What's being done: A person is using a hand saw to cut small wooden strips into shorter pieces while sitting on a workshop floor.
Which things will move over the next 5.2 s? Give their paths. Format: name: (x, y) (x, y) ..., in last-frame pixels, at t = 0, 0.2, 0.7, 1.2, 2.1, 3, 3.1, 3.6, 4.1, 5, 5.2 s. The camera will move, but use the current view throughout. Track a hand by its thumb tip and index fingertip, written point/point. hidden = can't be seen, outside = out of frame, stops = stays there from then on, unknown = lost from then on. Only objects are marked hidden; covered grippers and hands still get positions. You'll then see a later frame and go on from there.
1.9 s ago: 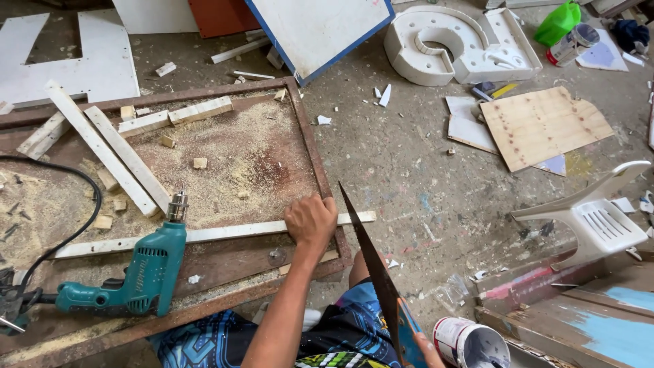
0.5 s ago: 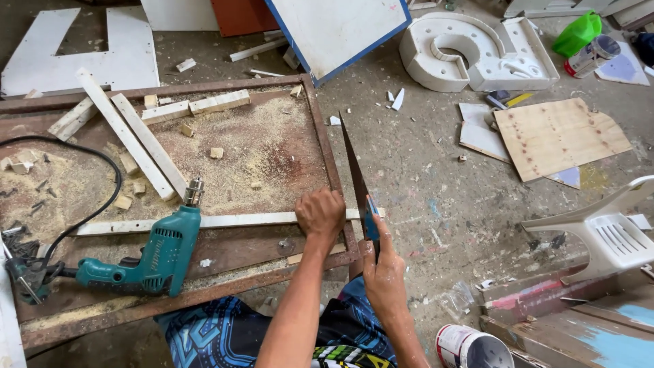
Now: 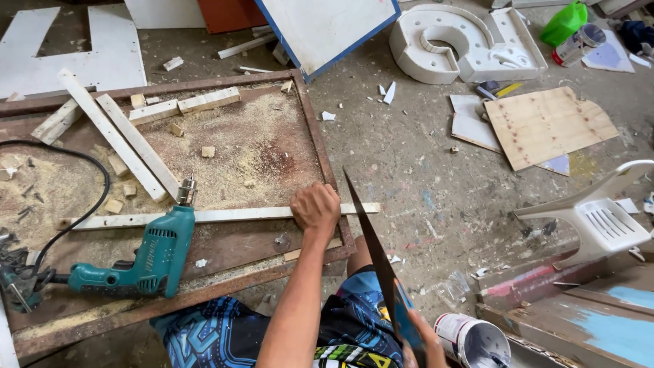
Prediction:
hand saw with blue handle: (387, 276) (390, 282) (390, 272) (397, 268) (384, 256) (408, 290) (412, 290) (397, 216) (353, 188) (409, 300) (407, 300)
long white wooden strip: (225, 215) (224, 217) (226, 221) (226, 223) (222, 230) (223, 230) (223, 228) (222, 231) (215, 230) (226, 223) (226, 226)
left hand: (319, 185)/(323, 190) (321, 185)/(322, 188) (324, 190)/(328, 204) (329, 191)/(326, 204) (332, 198)/(330, 211) (329, 201)/(332, 211) (330, 200)/(332, 211) (330, 200)/(330, 211) (332, 203)/(326, 207) (333, 192)/(330, 196) (329, 194)/(331, 201)
right hand: (406, 347)/(415, 314) (413, 349)/(421, 318) (416, 333)/(416, 288) (433, 341)/(437, 304) (412, 324)/(414, 289) (442, 359)/(443, 327) (451, 360)/(448, 328) (426, 280)/(432, 235) (367, 219)/(367, 195) (451, 346)/(433, 341) (436, 365)/(441, 336)

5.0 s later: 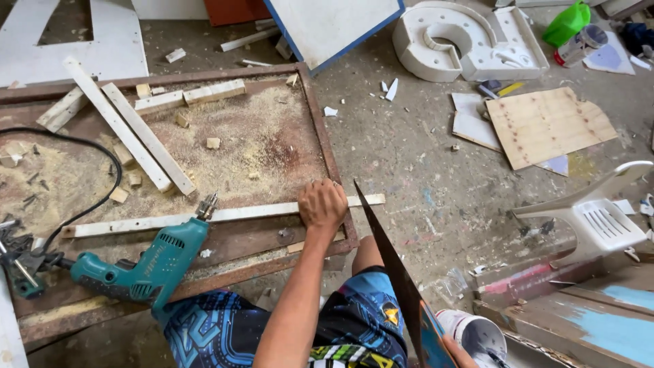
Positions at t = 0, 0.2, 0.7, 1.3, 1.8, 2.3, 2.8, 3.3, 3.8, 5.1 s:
hand saw with blue handle: (407, 291) (405, 291) (359, 187) (382, 259) (353, 201) (361, 212) (396, 255) (357, 192) (408, 270) (354, 194)
long white wooden strip: (227, 215) (227, 218) (220, 218) (228, 217) (220, 224) (219, 223) (216, 221) (217, 224) (220, 221) (208, 238)
left hand: (333, 185)/(330, 189) (329, 187)/(331, 194) (330, 189)/(329, 200) stops
right hand: (447, 335)/(429, 331) (433, 353)/(438, 325) (374, 220)/(375, 193) (410, 310)/(403, 297) (358, 264)/(362, 223) (372, 272)/(380, 235) (428, 308)/(435, 272) (372, 235)/(379, 205) (448, 335)/(455, 300) (368, 235)/(368, 202)

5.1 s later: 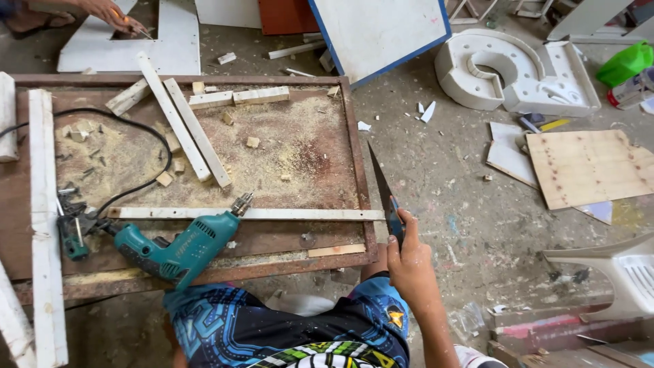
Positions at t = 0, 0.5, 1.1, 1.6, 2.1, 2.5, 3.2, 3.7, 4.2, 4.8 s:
hand saw with blue handle: (387, 201) (387, 203) (388, 204) (390, 208) (391, 206) (387, 205) (391, 214) (397, 212) (393, 214) (397, 203)
teal corded electric drill: (192, 248) (192, 248) (192, 248) (190, 245) (192, 244) (188, 234) (195, 241) (196, 234) stops
right hand: (396, 243)/(400, 211) (395, 246)/(401, 212) (392, 248)/(400, 213) (397, 247)/(401, 211) (399, 245)/(405, 209) (399, 247)/(404, 211) (399, 248)/(404, 216) (401, 255)/(414, 219) (394, 258)/(408, 223) (399, 248)/(397, 260)

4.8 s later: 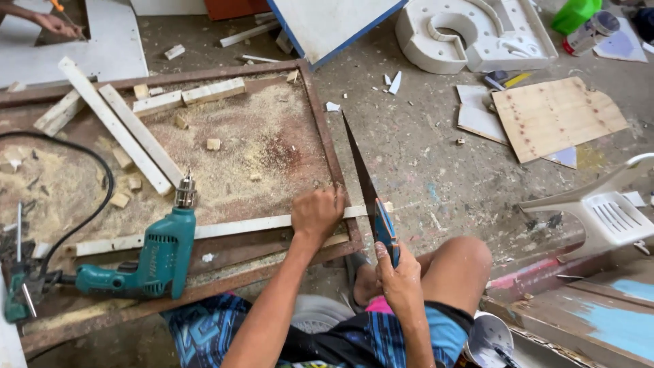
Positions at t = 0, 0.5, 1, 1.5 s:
hand saw with blue handle: (373, 201) (376, 207) (376, 203) (400, 278)
right hand: (380, 248)/(380, 260) (382, 252)/(382, 257) (385, 253)/(383, 259) (422, 353)/(425, 340)

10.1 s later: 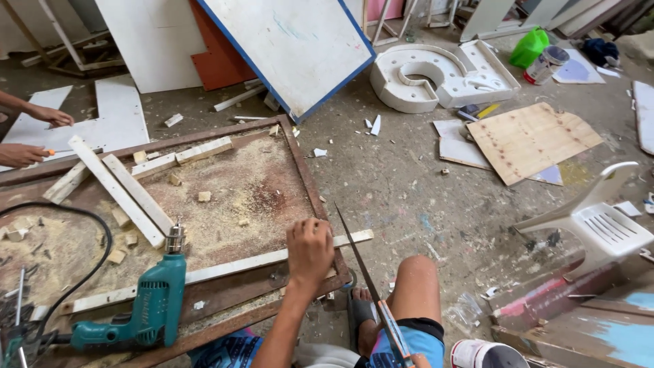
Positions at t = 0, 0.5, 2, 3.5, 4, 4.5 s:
hand saw with blue handle: hidden (386, 295) (391, 307) (358, 247) (367, 264) (350, 233)
left hand: (325, 229)/(326, 228) (316, 231)/(314, 235) (313, 227)/(308, 232) (313, 230)/(307, 244) (307, 222)/(302, 240) (307, 229)/(304, 245)

